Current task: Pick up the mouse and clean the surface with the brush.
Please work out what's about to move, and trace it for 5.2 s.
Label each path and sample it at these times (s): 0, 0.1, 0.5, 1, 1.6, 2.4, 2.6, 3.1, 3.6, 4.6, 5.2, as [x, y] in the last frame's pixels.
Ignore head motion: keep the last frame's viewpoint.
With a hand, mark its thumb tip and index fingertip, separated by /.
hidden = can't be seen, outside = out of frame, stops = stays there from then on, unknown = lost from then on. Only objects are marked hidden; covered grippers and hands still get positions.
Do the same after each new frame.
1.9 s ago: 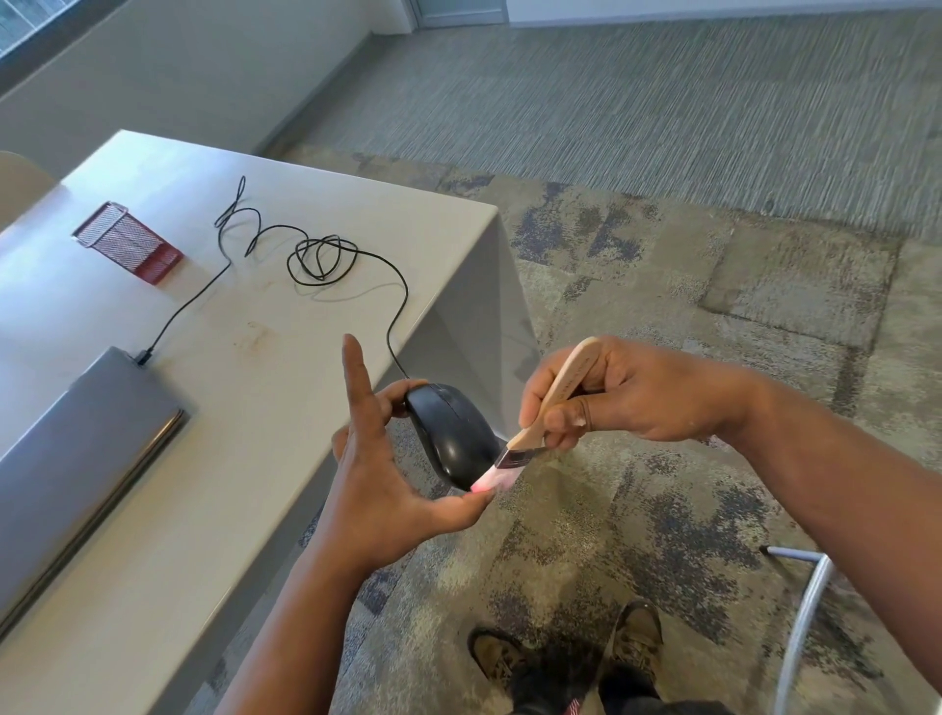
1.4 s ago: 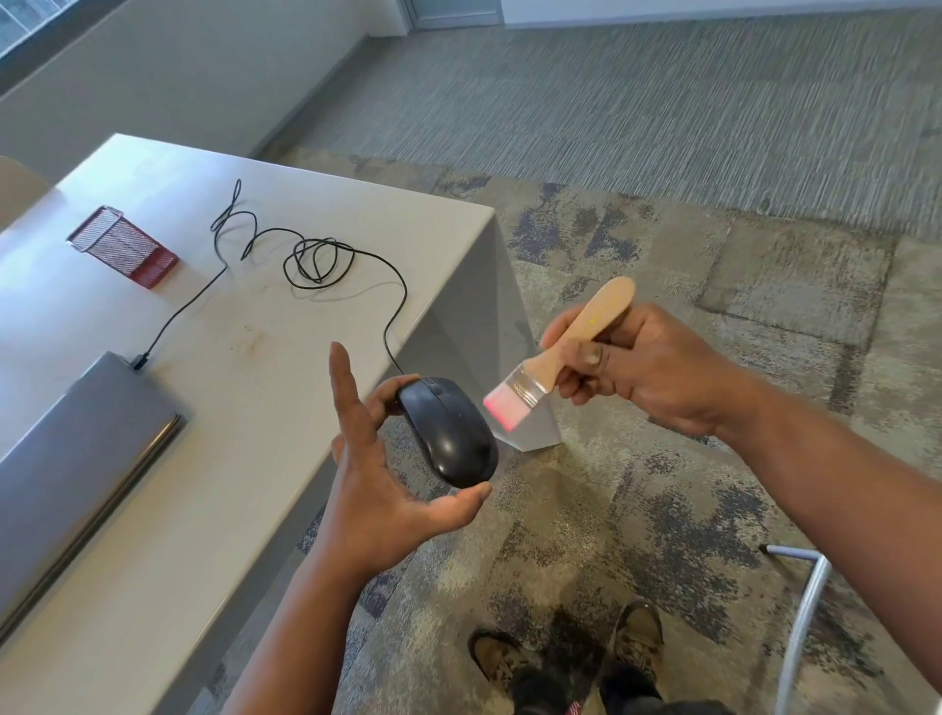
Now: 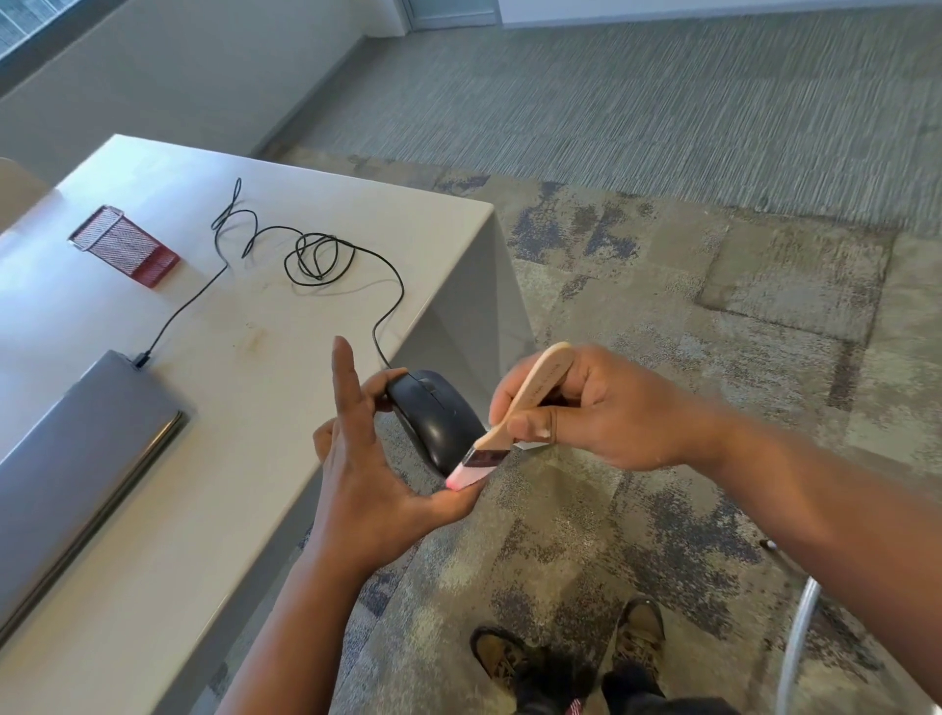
black wired computer mouse: [436, 422] [437, 425] [455, 435] [472, 456] [482, 466] [485, 457] [486, 457] [503, 462] [501, 467] stops
wooden brush with pink bristles: [511, 419] [527, 413] [497, 389] [503, 330] [493, 375] [534, 335] [537, 325] [539, 306] [531, 317] [509, 344] [521, 335]
left hand: [484, 490]/[348, 341] [479, 493]/[346, 343] [488, 499]/[364, 349] [496, 519]/[373, 366] [503, 530]/[384, 374] [511, 528]/[399, 365] [510, 527]/[402, 367] [523, 527]/[418, 372] [521, 534]/[416, 377] [519, 531]/[395, 380] [517, 531]/[388, 381]
right hand: [512, 417]/[497, 415] [524, 419]/[515, 417] [504, 387]/[489, 381] [494, 348]/[488, 344] [489, 375]/[482, 369] [527, 323]/[524, 329] [523, 315]/[523, 323] [526, 289]/[526, 289] [514, 300]/[526, 296] [481, 337]/[521, 340] [493, 330]/[534, 337]

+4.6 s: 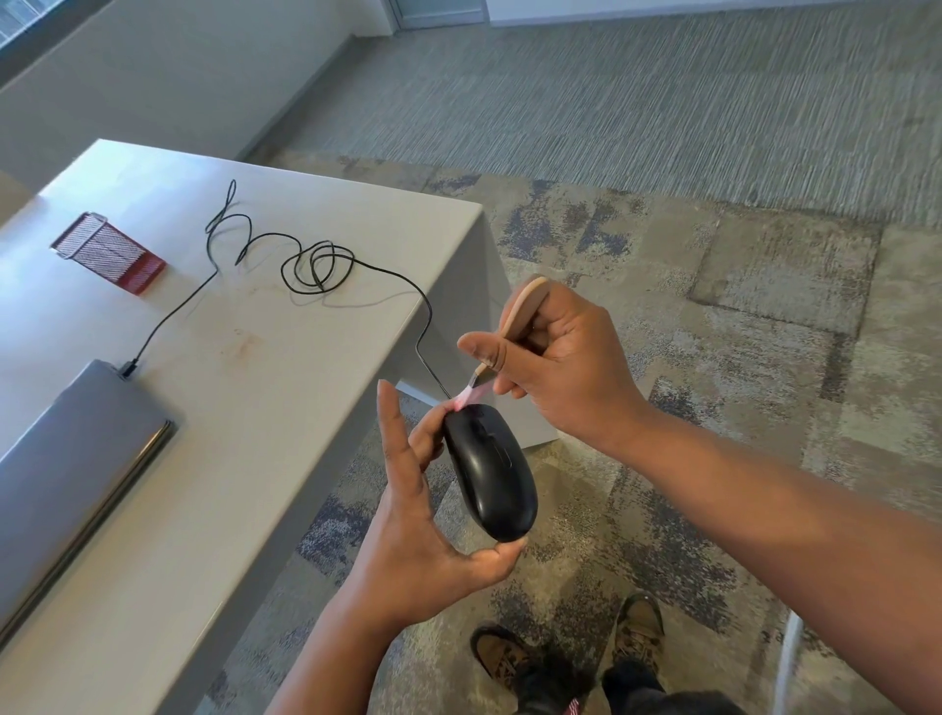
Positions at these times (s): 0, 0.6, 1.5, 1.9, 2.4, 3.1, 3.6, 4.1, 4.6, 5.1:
black wired computer mouse: [490, 472] [486, 471] [482, 468] [483, 477] [479, 478] [447, 462] [441, 457] [430, 453] [427, 447] [411, 432]
wooden brush with pink bristles: [499, 346] [511, 337] [486, 347] [484, 359] [493, 353] [524, 344] [521, 353] [518, 395] [509, 343] [518, 418]
left hand: [513, 535]/[384, 385] [511, 535]/[377, 386] [510, 534]/[365, 389] [511, 543]/[360, 397] [509, 544]/[357, 399] [491, 527]/[335, 384] [481, 521]/[335, 376] [470, 529]/[327, 383] [466, 513]/[323, 375] [444, 503]/[316, 375]
right hand: [470, 340]/[511, 342] [482, 333]/[524, 339] [456, 341]/[491, 343] [452, 343]/[484, 346] [471, 327]/[498, 337] [515, 316]/[528, 323] [511, 327]/[521, 326] [516, 370]/[521, 368] [517, 355]/[510, 340] [527, 409]/[513, 405]

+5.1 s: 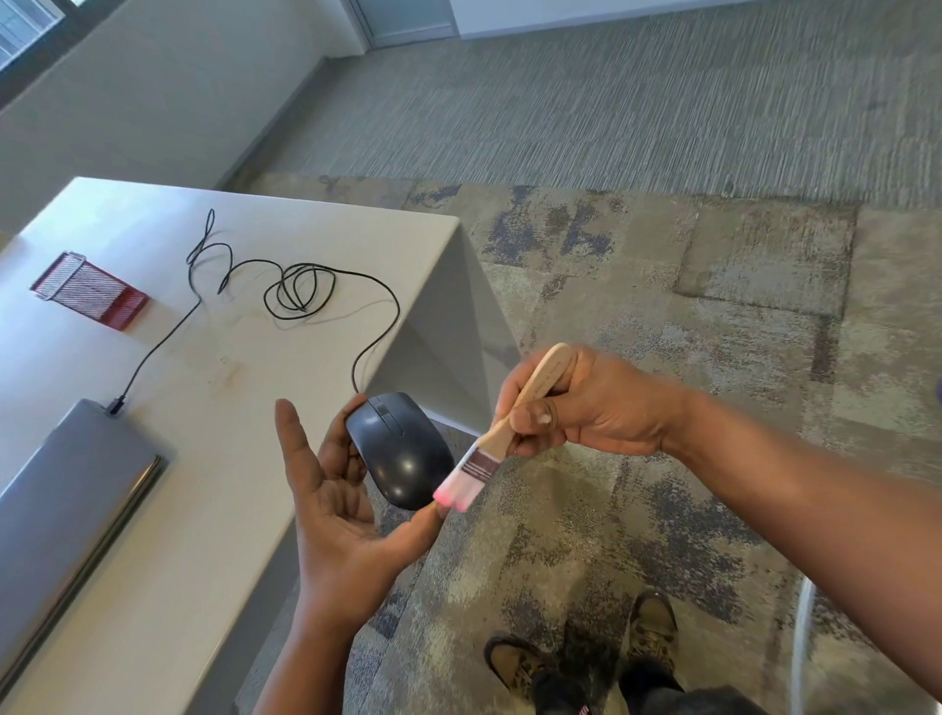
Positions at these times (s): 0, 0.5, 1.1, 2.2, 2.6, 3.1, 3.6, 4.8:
black wired computer mouse: [400, 450] [408, 452] [421, 459] [428, 478] [429, 474] [401, 452] [398, 445] [379, 438]
wooden brush with pink bristles: [505, 429] [507, 375] [488, 353] [413, 427] [413, 404] [452, 440] [491, 379] [463, 356]
left hand: [438, 519]/[302, 400] [450, 518]/[310, 396] [466, 517]/[325, 391] [476, 525]/[295, 402] [473, 525]/[299, 400] [455, 507]/[276, 387] [435, 496]/[270, 392] [418, 480]/[260, 381]
right hand: [513, 418]/[498, 416] [502, 361]/[503, 356] [476, 343]/[479, 342] [402, 423]/[406, 425] [399, 398]/[405, 401] [452, 438]/[446, 439] [484, 380]/[478, 382] [458, 330]/[458, 337]

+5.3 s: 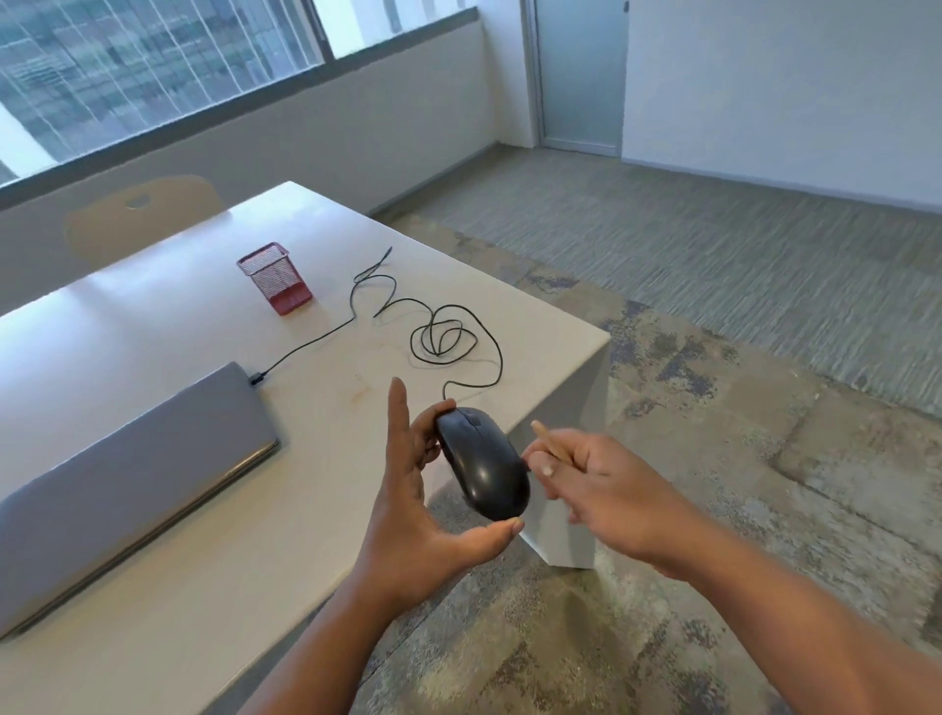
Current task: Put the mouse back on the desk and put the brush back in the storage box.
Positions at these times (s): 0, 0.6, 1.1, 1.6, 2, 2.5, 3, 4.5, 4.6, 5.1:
black wired computer mouse: [483, 463] [452, 377] [438, 336] [433, 330] [434, 332] [429, 337] [429, 337] hidden hidden hidden
wooden brush with pink bristles: [548, 441] [475, 362] [451, 325] [442, 317] [443, 317] [415, 282] [304, 272] [259, 250] [262, 253] [267, 266]
left hand: [511, 524]/[402, 378] [441, 420]/[391, 324] [389, 335]/[388, 280] [375, 334]/[380, 295] [378, 337]/[381, 298] [375, 295]/[373, 253] [300, 297]/[301, 294] [282, 292]/[252, 261] stops
right hand: [522, 453]/[525, 478] [442, 409]/[480, 392] [428, 362]/[465, 346] [422, 349]/[455, 333] [419, 350]/[457, 330] [405, 237]/[399, 260] [288, 253]/[293, 260] [261, 241]/[254, 244] [263, 246]/[257, 251] [270, 256]/[266, 266]

